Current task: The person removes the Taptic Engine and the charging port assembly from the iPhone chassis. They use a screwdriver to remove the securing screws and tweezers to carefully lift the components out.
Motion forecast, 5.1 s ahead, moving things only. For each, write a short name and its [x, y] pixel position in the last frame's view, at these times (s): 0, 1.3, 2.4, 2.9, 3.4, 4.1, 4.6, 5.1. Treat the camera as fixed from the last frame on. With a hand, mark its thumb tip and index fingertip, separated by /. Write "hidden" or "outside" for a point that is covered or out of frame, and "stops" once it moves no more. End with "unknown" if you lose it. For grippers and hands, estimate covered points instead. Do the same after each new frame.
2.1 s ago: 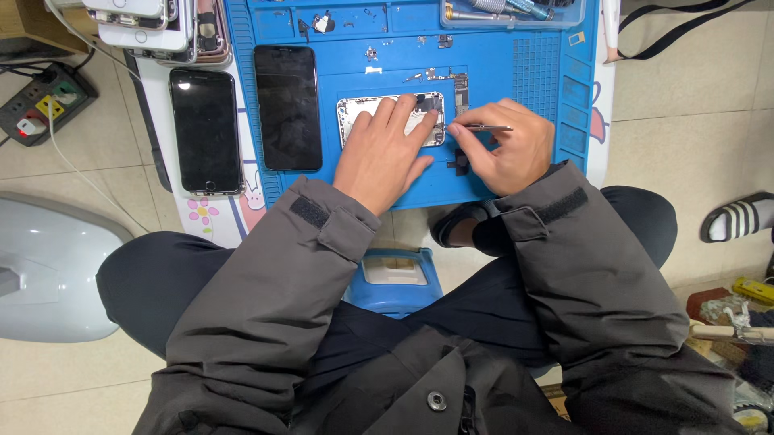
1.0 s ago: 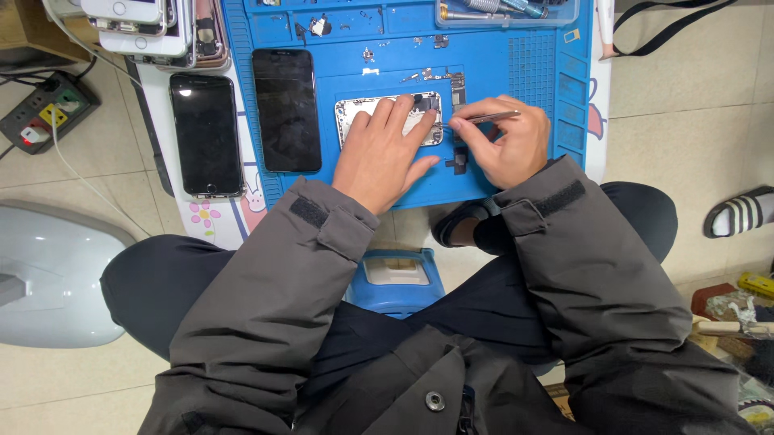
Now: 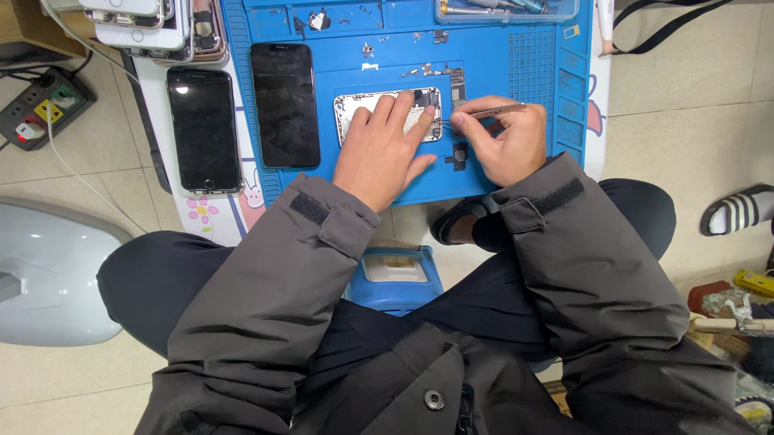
curved metal tweezers: [487, 114] [516, 75] [512, 63] stops
gray precision screwdriver: hidden outside [570, 112] [547, 119] [519, 71] [470, 98] [455, 108] [455, 107]
right hand: [459, 110]/[454, 114] [488, 121]/[508, 51] [569, 86]/[583, 88] [530, 125]/[548, 112] [525, 72]/[527, 66] [476, 92]/[486, 93] [458, 103]/[470, 105] [459, 100]/[470, 103]

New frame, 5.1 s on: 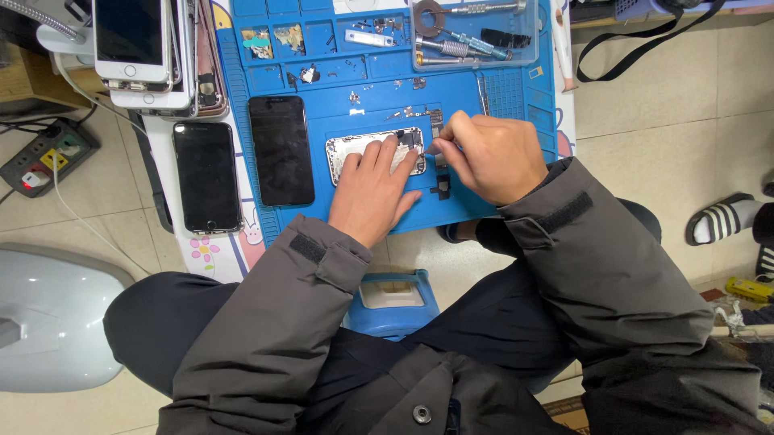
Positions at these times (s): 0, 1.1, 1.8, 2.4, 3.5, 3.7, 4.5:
gray precision screwdriver: [435, 147] [433, 148] [433, 150] [431, 152] [497, 49] [499, 20] [479, 33]
right hand: [439, 140]/[449, 142] [436, 144]/[432, 133] [436, 149]/[428, 134] [434, 151]/[425, 134] [498, 51]/[511, 41] [501, 23]/[511, 12] [492, 112]/[496, 99]

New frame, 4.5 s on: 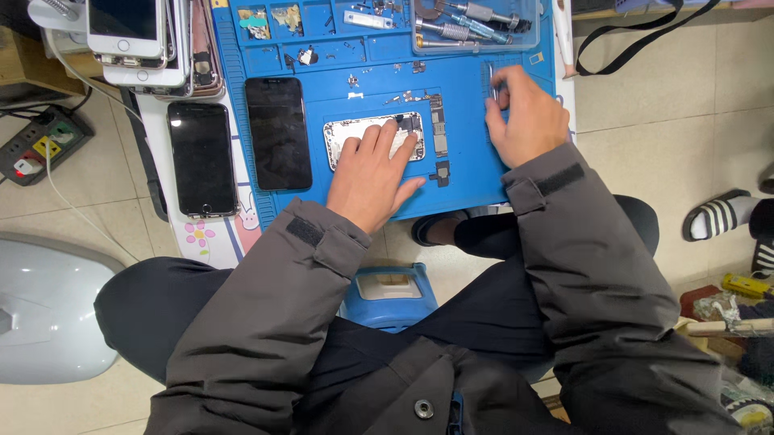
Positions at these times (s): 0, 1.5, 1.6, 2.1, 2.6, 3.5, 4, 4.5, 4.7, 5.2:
curved metal tweezers: [492, 94] [446, 137] [445, 137] [445, 136] [448, 135] [452, 135] [454, 136] [451, 138] [458, 130] [457, 132]
right hand: [492, 100]/[496, 86] [435, 136]/[435, 134] [435, 136]/[435, 134] [433, 135]/[434, 134] [439, 135]/[437, 132] stops

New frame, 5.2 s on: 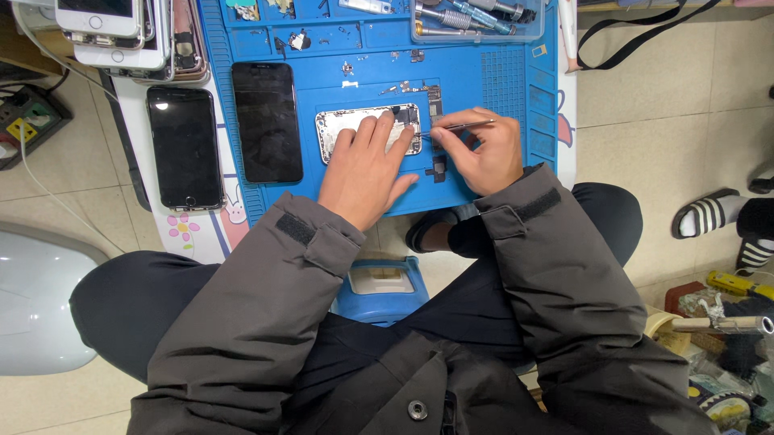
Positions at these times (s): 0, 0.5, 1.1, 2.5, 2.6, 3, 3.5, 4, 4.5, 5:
curved metal tweezers: [458, 128] [461, 123] [481, 115] [487, 189] [483, 188] [485, 182] [482, 185] [475, 181] [433, 192] [430, 189]
small metal bracket: hidden hidden hidden [415, 173] [413, 170] [420, 163] [419, 162] [414, 166] [395, 179] [392, 177]
left hand: [416, 175]/[406, 131] [416, 175]/[406, 132] [414, 177]/[403, 129] [396, 172]/[404, 170] [397, 172]/[406, 170] [406, 166]/[418, 163] [405, 165]/[414, 161] [397, 168]/[407, 158] [376, 157]/[379, 155] [375, 156]/[381, 151]
right hand: [439, 126]/[434, 126] [439, 125]/[434, 126] [455, 113]/[448, 116] [444, 180]/[448, 175] [442, 182]/[445, 177] [443, 174]/[446, 168] [443, 174]/[442, 172] [439, 169]/[439, 170] [418, 182]/[411, 177] [416, 181]/[410, 175]

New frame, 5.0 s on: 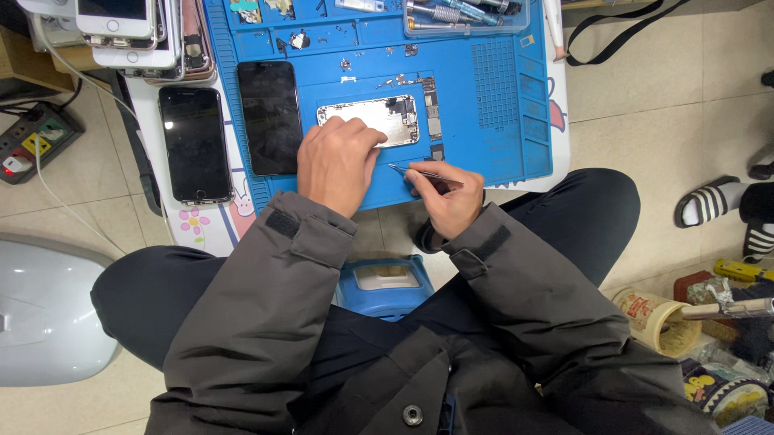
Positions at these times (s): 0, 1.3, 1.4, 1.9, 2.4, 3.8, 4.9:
curved metal tweezers: [429, 176] [437, 145] [437, 144] [437, 141] [436, 154] [481, 137] [492, 137]
left hand: [376, 147]/[381, 143] [400, 134]/[402, 122] [402, 135]/[402, 122] [409, 141]/[407, 125] [399, 135]/[395, 133] [400, 130]/[409, 126] [387, 148]/[384, 149]
right hand: [416, 170]/[410, 164] [426, 133]/[423, 130] [424, 133]/[424, 132] [425, 130]/[422, 130] [420, 140]/[415, 138] [458, 127]/[453, 130] [471, 127]/[467, 130]

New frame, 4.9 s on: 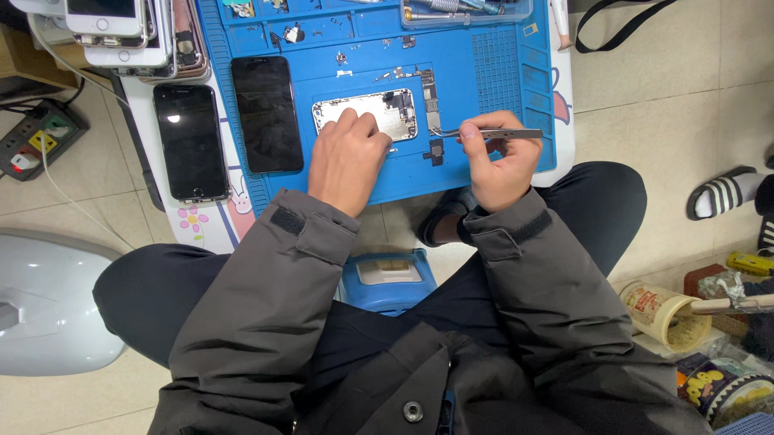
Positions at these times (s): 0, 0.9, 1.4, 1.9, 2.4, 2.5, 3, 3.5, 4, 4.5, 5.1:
curved metal tweezers: [489, 133] [435, 152] [432, 154] [468, 134] [485, 119] stops
blue precision screwdriver: [475, 4] [475, 4] [475, 4] [475, 4] [475, 4] [475, 4] [475, 4] [475, 4] [475, 4] outside [479, 57]
left hand: [385, 143]/[382, 144] [386, 150]/[382, 150] [382, 151]/[380, 150] [380, 151]/[379, 150] [389, 131]/[391, 127] [389, 128]/[393, 119] [388, 132]/[390, 122] [365, 156]/[366, 143] [403, 153]/[404, 134] [404, 148]/[408, 122] [418, 160]/[406, 131]
right hand: [469, 122]/[465, 125] [421, 146]/[418, 147] [416, 149]/[413, 151] [446, 130]/[446, 130] [479, 110]/[474, 91] [470, 122]/[470, 97] [481, 117]/[492, 77] [570, 23]/[553, 14] outside outside [468, 57]/[472, 57]

